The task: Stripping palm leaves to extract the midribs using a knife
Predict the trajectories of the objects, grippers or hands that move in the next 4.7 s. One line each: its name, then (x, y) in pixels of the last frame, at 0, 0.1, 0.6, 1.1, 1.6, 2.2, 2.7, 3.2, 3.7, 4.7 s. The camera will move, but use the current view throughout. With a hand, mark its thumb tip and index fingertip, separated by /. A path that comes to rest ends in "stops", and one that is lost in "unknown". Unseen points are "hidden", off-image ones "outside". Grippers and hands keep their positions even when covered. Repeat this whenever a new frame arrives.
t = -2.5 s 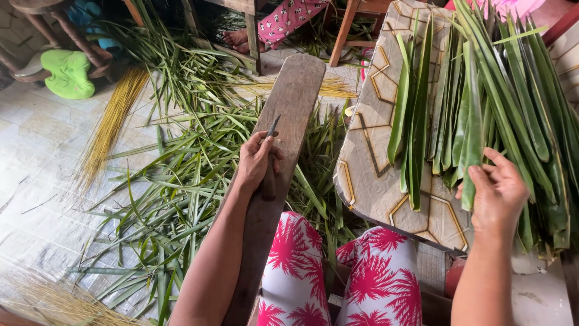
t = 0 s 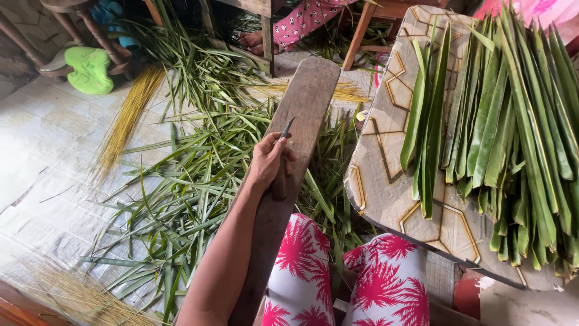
small wooden-handled knife: (281, 158) (281, 155) (283, 155) (283, 156) (283, 156) (286, 156) (286, 156) (283, 154) (279, 152) (265, 148)
green palm leaf: hidden (548, 74) (427, 111) (427, 119) (422, 121) stops
long green palm leaf with bent tip: (528, 131) (528, 131) (528, 131) (528, 131) (528, 131) (528, 131) (544, 127) (523, 97) (421, 62) (213, 68)
left hand: (283, 140)/(289, 137) (283, 137)/(289, 137) (284, 138)/(291, 138) (284, 138)/(291, 135) (285, 138)/(291, 138) (286, 139)/(292, 139) (287, 139)/(292, 139) (285, 137)/(290, 138) (279, 133)/(288, 131) (272, 126)/(277, 127)

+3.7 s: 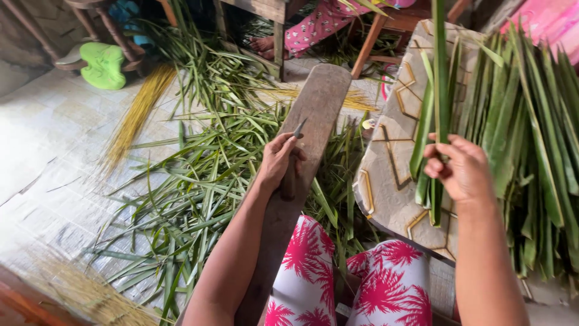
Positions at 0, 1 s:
small wooden-handled knife: (291, 158) (278, 153)
long green palm leaf with bent tip: (441, 77) (234, 74)
left hand: (293, 139)/(301, 137) (286, 131)/(290, 132)
right hand: (439, 146)/(434, 137) (304, 151)/(297, 147)

